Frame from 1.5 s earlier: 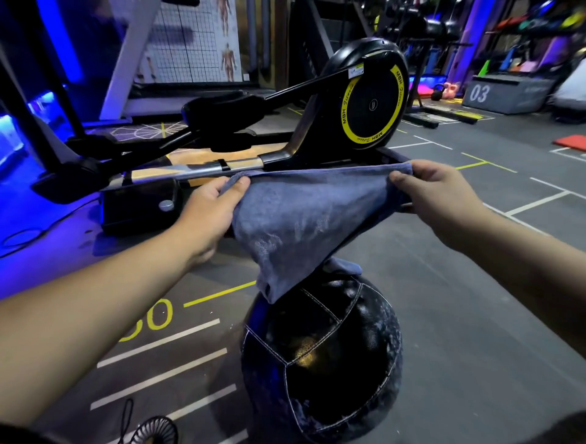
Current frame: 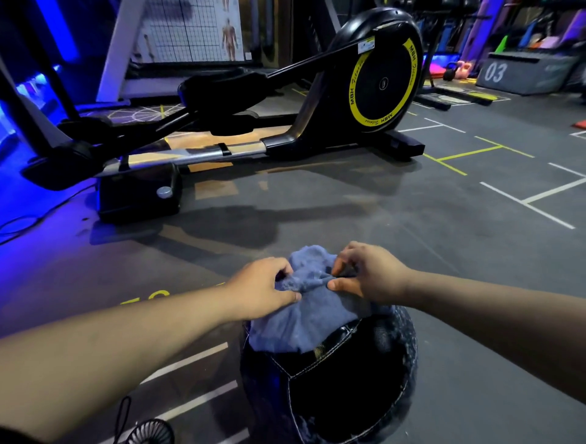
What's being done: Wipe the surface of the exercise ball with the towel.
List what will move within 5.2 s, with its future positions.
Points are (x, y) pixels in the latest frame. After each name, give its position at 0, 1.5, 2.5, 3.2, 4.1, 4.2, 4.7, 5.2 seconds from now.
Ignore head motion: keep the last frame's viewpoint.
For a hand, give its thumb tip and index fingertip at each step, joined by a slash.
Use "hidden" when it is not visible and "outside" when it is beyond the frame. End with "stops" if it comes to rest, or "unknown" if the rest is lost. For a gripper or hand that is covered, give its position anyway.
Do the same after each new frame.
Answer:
black leather exercise ball: (328, 364) (328, 364) (330, 349) (333, 360) (345, 364) (342, 365) (341, 368) (335, 365)
blue towel: (304, 300) (347, 262) (363, 271) (384, 288) (348, 258) (348, 258) (345, 253) (344, 252)
left hand: (300, 295)/(288, 280) (334, 264)/(339, 245) (331, 348)/(300, 261) (330, 378)/(306, 271) (323, 412)/(330, 308) (322, 413)/(325, 311) (335, 397)/(342, 310) (311, 383)/(331, 302)
right hand: (330, 286)/(335, 274) (348, 265)/(338, 239) (360, 288)/(362, 272) (389, 301)/(384, 285) (351, 265)/(357, 263) (350, 265)/(356, 263) (350, 262)/(358, 261) (348, 260)/(357, 258)

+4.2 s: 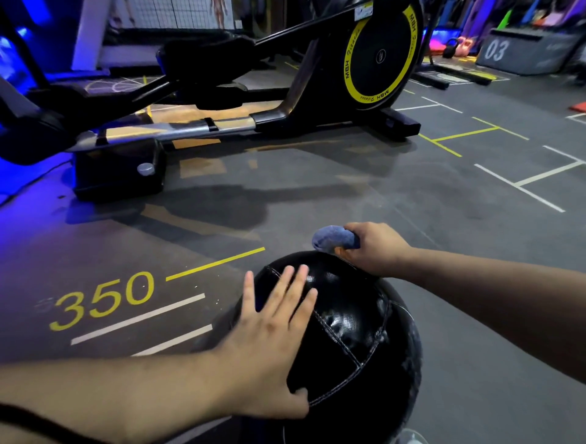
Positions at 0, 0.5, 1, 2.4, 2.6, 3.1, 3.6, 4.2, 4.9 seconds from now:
black leather exercise ball: (325, 352) (323, 360) (316, 358) (314, 339) (322, 347) (307, 335) (307, 334) (306, 330) (298, 325)
blue towel: (335, 239) (333, 234) (331, 232) (336, 244) (348, 240) (306, 287) (331, 264) (318, 324) (328, 288)
left hand: (302, 402)/(309, 295) (317, 385)/(327, 294) (292, 370)/(315, 285) (303, 308)/(294, 253) (310, 331)/(311, 264) (278, 276)/(290, 243) (280, 276)/(286, 243) (272, 276)/(281, 244) (259, 265)/(263, 231)
right hand: (338, 247)/(344, 244) (338, 244)/(346, 242) (336, 241)/(345, 239) (342, 254)/(340, 244) (353, 248)/(357, 246) (308, 327)/(296, 296) (342, 281)/(331, 256) (338, 351)/(311, 343) (333, 319)/(317, 298)

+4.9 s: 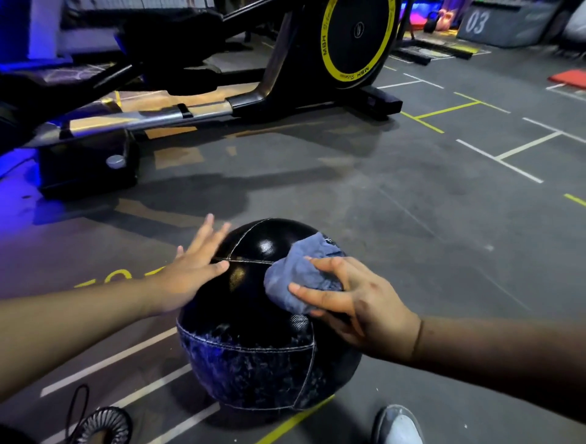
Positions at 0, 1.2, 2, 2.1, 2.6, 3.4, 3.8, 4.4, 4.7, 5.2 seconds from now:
black leather exercise ball: (269, 314) (237, 301) (244, 293) (251, 293) (250, 302) (239, 292) (239, 296) (233, 293) (235, 287) (224, 283)
blue towel: (302, 273) (259, 236) (287, 220) (307, 213) (302, 215) (250, 262) (291, 213) (286, 287) (282, 217) (304, 245)
left hand: (229, 254)/(234, 218) (208, 222)/(221, 209) (211, 210)/(218, 204) (218, 210)/(222, 202) (244, 242)/(259, 215) (215, 218)/(229, 202) (217, 225)/(237, 208) (201, 218)/(219, 204) (197, 218)/(211, 203) (183, 212)/(203, 202)
right hand: (309, 304)/(291, 285) (278, 249)/(266, 230) (296, 242)/(290, 220) (310, 225)/(311, 208) (303, 229)/(300, 214) (261, 291)/(244, 269) (299, 226)/(295, 210) (286, 312)/(282, 284) (289, 234)/(285, 207) (296, 279)/(298, 247)

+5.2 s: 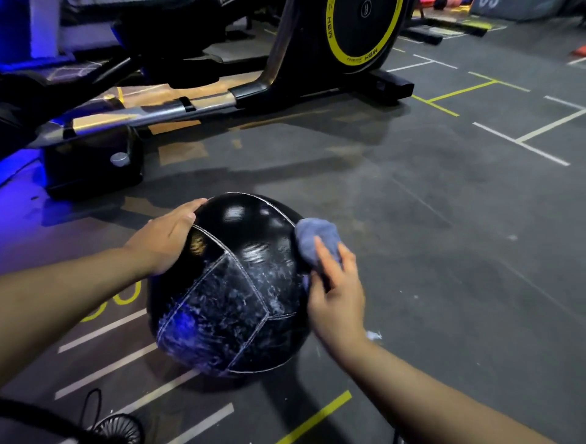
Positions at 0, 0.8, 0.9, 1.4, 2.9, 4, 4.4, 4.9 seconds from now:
black leather exercise ball: (233, 285) (237, 278) (236, 278) (228, 276) (235, 277) (221, 285) (221, 289) (229, 286)
blue towel: (317, 243) (332, 262) (332, 264) (287, 253) (278, 243) (274, 279) (303, 233) (242, 191)
left hand: (186, 211)/(207, 199) (186, 209)/(197, 198) (186, 208)/(195, 197) (168, 213)/(174, 195) (226, 198)/(238, 185) (189, 210)/(206, 195) (179, 221)/(192, 199) (203, 221)/(204, 188)
right hand: (309, 280)/(310, 245) (329, 277)/(332, 255) (322, 286)/(330, 259) (278, 270)/(299, 234) (270, 256)/(278, 223) (277, 293)/(274, 258) (292, 220)/(288, 210) (235, 194)/(230, 173)

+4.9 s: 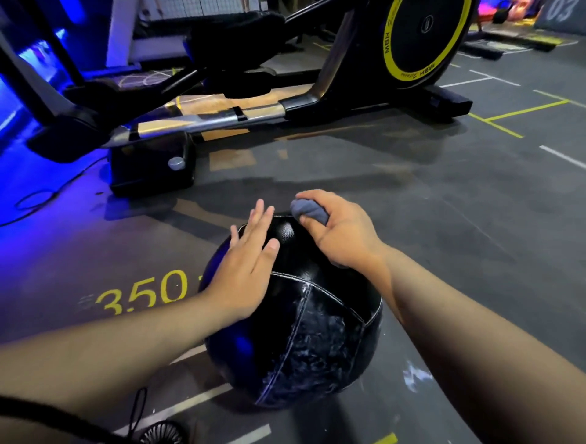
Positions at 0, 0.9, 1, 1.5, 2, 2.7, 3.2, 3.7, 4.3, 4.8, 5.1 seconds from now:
black leather exercise ball: (290, 309) (291, 293) (293, 294) (290, 289) (290, 290) (286, 297) (297, 295) (313, 306) (333, 287) (362, 268) (374, 258)
blue towel: (309, 211) (293, 255) (313, 211) (277, 347) (303, 331) (336, 227) (355, 236) (426, 299) (383, 233) (420, 213) (437, 201)
left hand: (270, 240)/(272, 205) (270, 214)/(280, 199) (275, 215)/(285, 200) (266, 211)/(274, 198) (264, 213)/(274, 199) (254, 232)/(241, 201) (279, 323)/(236, 233) (310, 313)/(284, 226) (303, 272)/(283, 240) (324, 247)/(343, 220) (356, 223)/(372, 202)
right hand: (301, 214)/(298, 191) (312, 260)/(295, 232) (316, 220)/(305, 192) (287, 347)/(261, 340) (300, 354)/(274, 346) (329, 226)/(319, 203) (343, 224)/(342, 206) (411, 270)/(413, 247) (371, 234)/(378, 202) (409, 214)/(433, 185) (430, 204)/(441, 189)

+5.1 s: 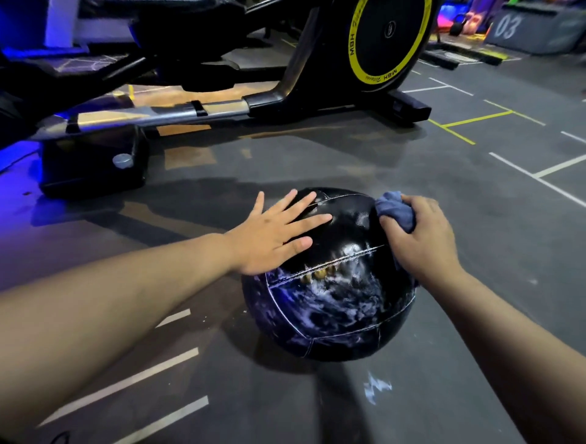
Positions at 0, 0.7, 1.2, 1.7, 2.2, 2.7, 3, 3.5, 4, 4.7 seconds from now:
black leather exercise ball: (330, 274) (326, 255) (338, 261) (313, 265) (290, 261) (290, 259) (289, 259) (291, 259) (296, 262) (287, 260)
blue towel: (395, 211) (325, 269) (400, 196) (320, 170) (291, 177) (344, 202) (318, 188) (317, 200) (330, 263) (292, 287)
left hand: (311, 235)/(329, 212) (308, 199)/(324, 184) (329, 213)/(338, 195) (309, 189)/(305, 187) (269, 176)/(271, 169) (272, 176)/(279, 172) (271, 177)/(277, 172) (273, 177)/(280, 173) (283, 180)/(290, 171) (265, 176)/(268, 162)
right hand: (388, 215)/(399, 198) (295, 297)/(282, 267) (400, 201)/(400, 180) (318, 178)/(314, 157) (300, 177)/(294, 158) (341, 201)/(358, 177) (316, 211)/(324, 210) (309, 189)/(309, 165) (308, 271)/(305, 246) (268, 317)/(255, 295)

